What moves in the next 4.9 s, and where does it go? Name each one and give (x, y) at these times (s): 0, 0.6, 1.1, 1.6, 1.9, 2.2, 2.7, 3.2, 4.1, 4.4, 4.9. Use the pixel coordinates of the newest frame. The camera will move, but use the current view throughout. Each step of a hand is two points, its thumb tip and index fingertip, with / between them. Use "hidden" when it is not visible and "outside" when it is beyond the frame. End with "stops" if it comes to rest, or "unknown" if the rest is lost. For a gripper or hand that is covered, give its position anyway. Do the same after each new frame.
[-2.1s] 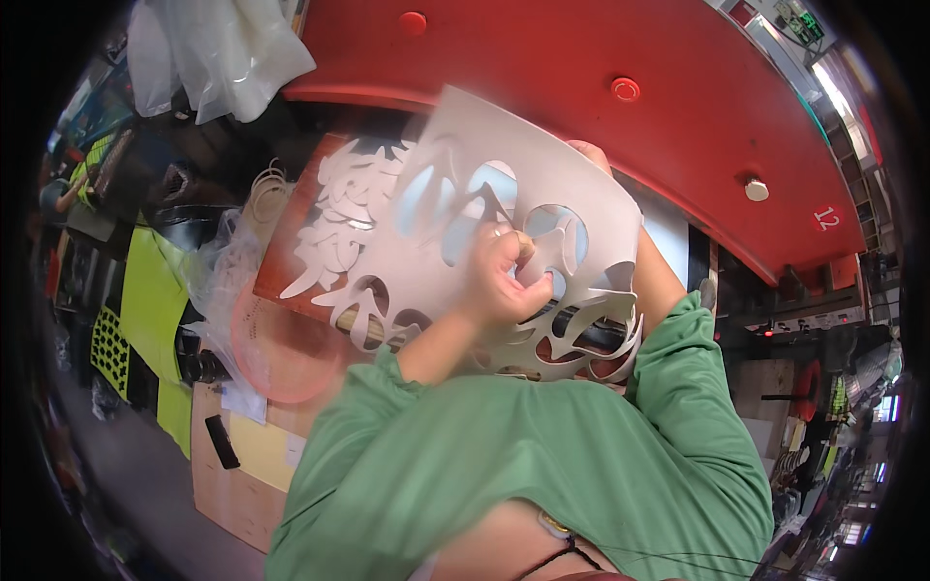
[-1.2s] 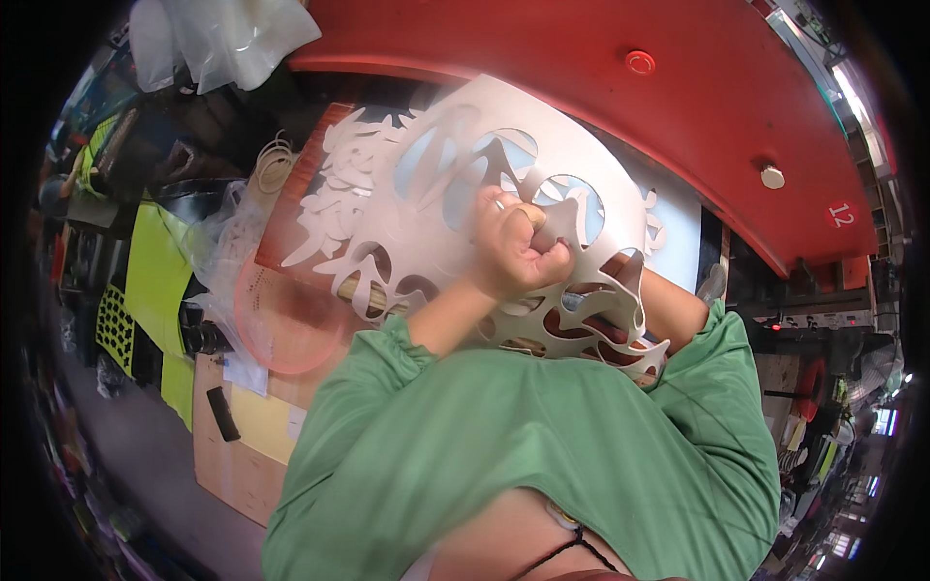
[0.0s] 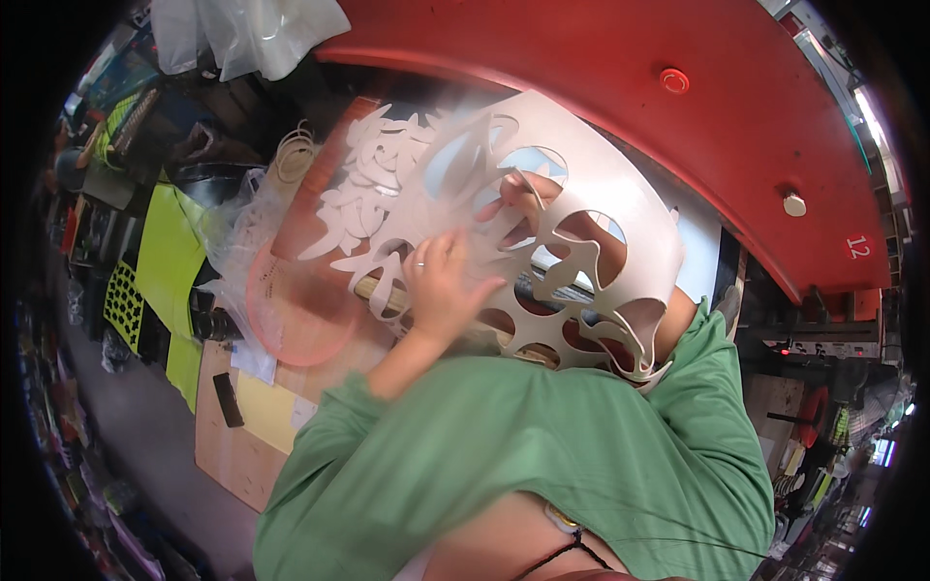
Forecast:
pale pink sheet with cut-out holes: (541, 254) (541, 246) (539, 250) (537, 258) (532, 259) (534, 259) (531, 248) (544, 258) (546, 258) (535, 257) (563, 287)
left hand: (500, 283)/(464, 228) (484, 229)/(462, 195) (485, 221)/(445, 203) (497, 248)/(463, 204) (432, 249)/(420, 209) (435, 254)/(428, 213) (442, 251)/(436, 212) (452, 242)/(435, 204) (440, 216)/(427, 208) (436, 218)/(425, 212) (415, 217)/(395, 189)
right hand: (506, 176)/(491, 192) (523, 194)/(506, 186) (500, 243)/(486, 220) (478, 233)/(466, 202) unknown

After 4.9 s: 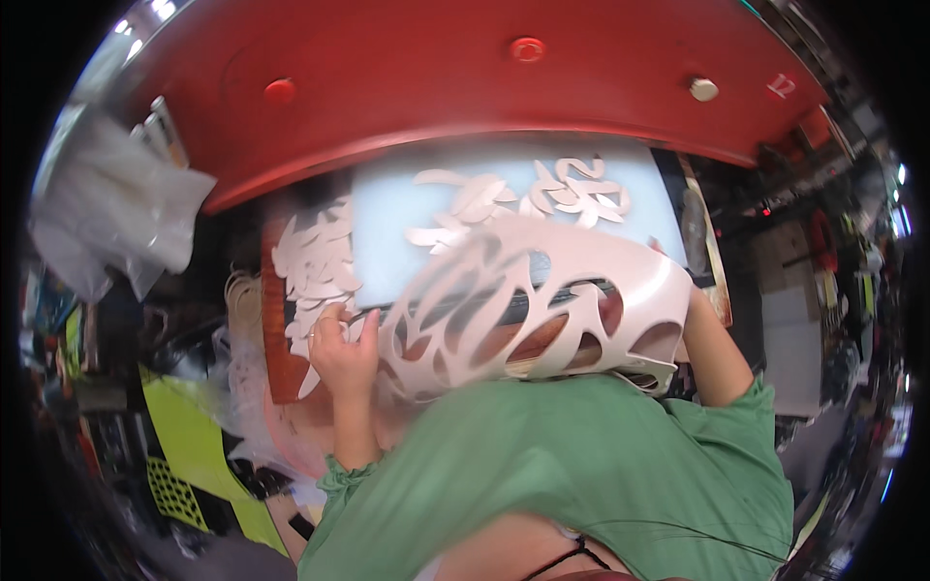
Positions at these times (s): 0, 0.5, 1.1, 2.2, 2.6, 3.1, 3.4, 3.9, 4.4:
pale pink sheet with cut-out holes: (530, 308) (589, 321) (747, 418) outside (668, 549) (668, 549) (668, 549) hidden hidden
small pile of pale pink cut pieces: (530, 196) (530, 196) (530, 196) (530, 196) (530, 196) (530, 196) (530, 196) (530, 196) (509, 201)
left hand: (371, 312)/(340, 300) (393, 310)/(389, 299) (653, 336)/(654, 340) (643, 541)/(638, 540) (590, 394)/(585, 384) (531, 394)/(526, 389) (633, 390)/(632, 378) (650, 330)/(660, 315) (580, 317)/(580, 304)
right hand: (659, 223)/(602, 245) (728, 307)/(736, 305) (809, 429)/(811, 425) outside (589, 541)/(589, 540) (616, 532)/(615, 535) (706, 453)/(705, 451) (684, 270)/(696, 242) (561, 216)/(540, 158)

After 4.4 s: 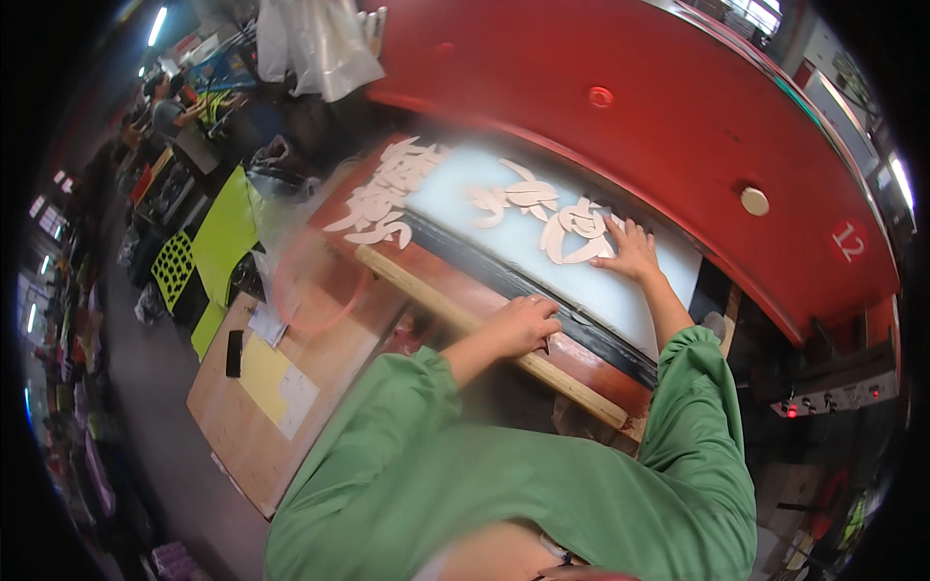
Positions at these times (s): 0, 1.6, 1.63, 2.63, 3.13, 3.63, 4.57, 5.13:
round pink plastic basket: (317, 283) (331, 259) (331, 255) (346, 236) (341, 234) (334, 255) (337, 260) (326, 294)
large pile of pale pink cut pieces: (388, 192) (388, 198) (387, 197) (367, 232) (363, 246) (340, 258) (321, 255) (317, 296)
left hand: (544, 342)/(551, 331) (324, 306)/(313, 294) (324, 303)/(314, 290) (338, 289)/(335, 276) (336, 287)/(335, 274) (330, 302)/(331, 293) (333, 305)/(334, 298) (326, 337)/(324, 331)
right hand: (592, 267)/(608, 216) (388, 182)/(413, 151) (385, 183)/(409, 153) (361, 172)/(373, 152) (359, 184)/(365, 177) (309, 211)/(317, 205) (307, 266)/(305, 232) (412, 234)/(400, 206)

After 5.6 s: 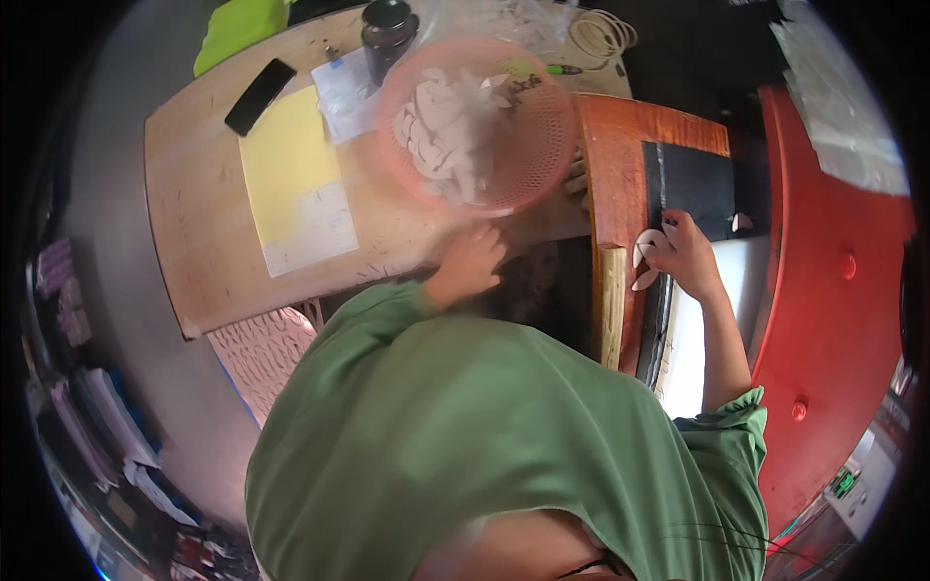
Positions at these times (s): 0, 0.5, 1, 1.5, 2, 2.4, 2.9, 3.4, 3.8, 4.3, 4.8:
small bunch of curved pink pieces: (648, 253) (674, 232) hidden hidden hidden hidden hidden hidden hidden hidden hidden
left hand: (497, 272)/(500, 245) (497, 249)/(492, 243) (500, 226)/(487, 211) (592, 140)/(590, 125) (607, 116)/(600, 116) (583, 123)/(579, 119) (500, 89)/(502, 65) (434, 177)/(432, 165) (510, 347)/(519, 344) (699, 389)/(716, 374) (748, 337)/(750, 314)
right hand: (655, 257)/(665, 220) (683, 234)/(689, 222) (618, 131)/(627, 105) (670, 228)/(689, 212) (715, 231)/(731, 223) (730, 232)/(728, 234) (726, 213)/(735, 209) (558, 237)/(569, 215) (506, 460)/(510, 453) (344, 451)/(342, 447) (323, 388)/(321, 383)

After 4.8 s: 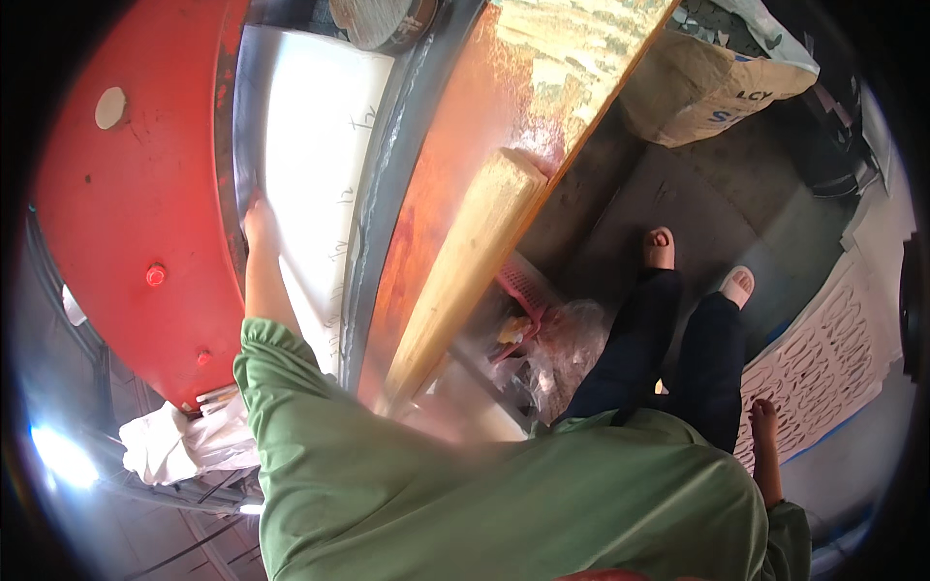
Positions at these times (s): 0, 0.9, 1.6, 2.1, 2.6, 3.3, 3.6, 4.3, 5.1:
left hand: (257, 191)/(265, 191) (286, 211)/(282, 204) (455, 429)/(458, 429) (390, 336)/(343, 329) (311, 150)/(288, 155) (337, 191)/(307, 186) (358, 217)/(327, 206) (349, 218)/(323, 211) (346, 311)/(328, 307)
right hand: (754, 404)/(753, 402) (808, 373)/(807, 375) (774, 212)/(781, 211) (805, 320)/(812, 314) (834, 358)/(838, 356) (407, 198)/(367, 138) (435, 222)/(395, 148) (430, 202)/(384, 147) (415, 185)/(381, 128)

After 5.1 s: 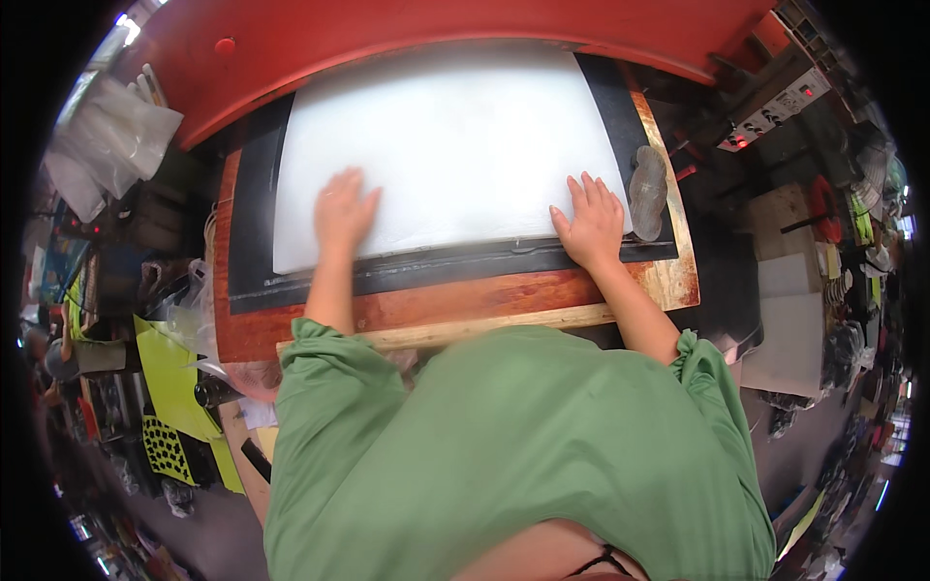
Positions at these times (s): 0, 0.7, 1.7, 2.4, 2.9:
uncut pale pink sheet: (708, 406) (708, 406) (708, 406) (708, 406) (669, 434)
left hand: (378, 192)/(359, 171) (418, 213)/(396, 182) (574, 304)/(586, 274) (607, 398)/(618, 392) (617, 392)/(623, 388)
right hand: (556, 210)/(573, 180) (582, 266)/(594, 239) (667, 427)/(666, 428) (611, 421)/(603, 418) (616, 430)/(615, 423)

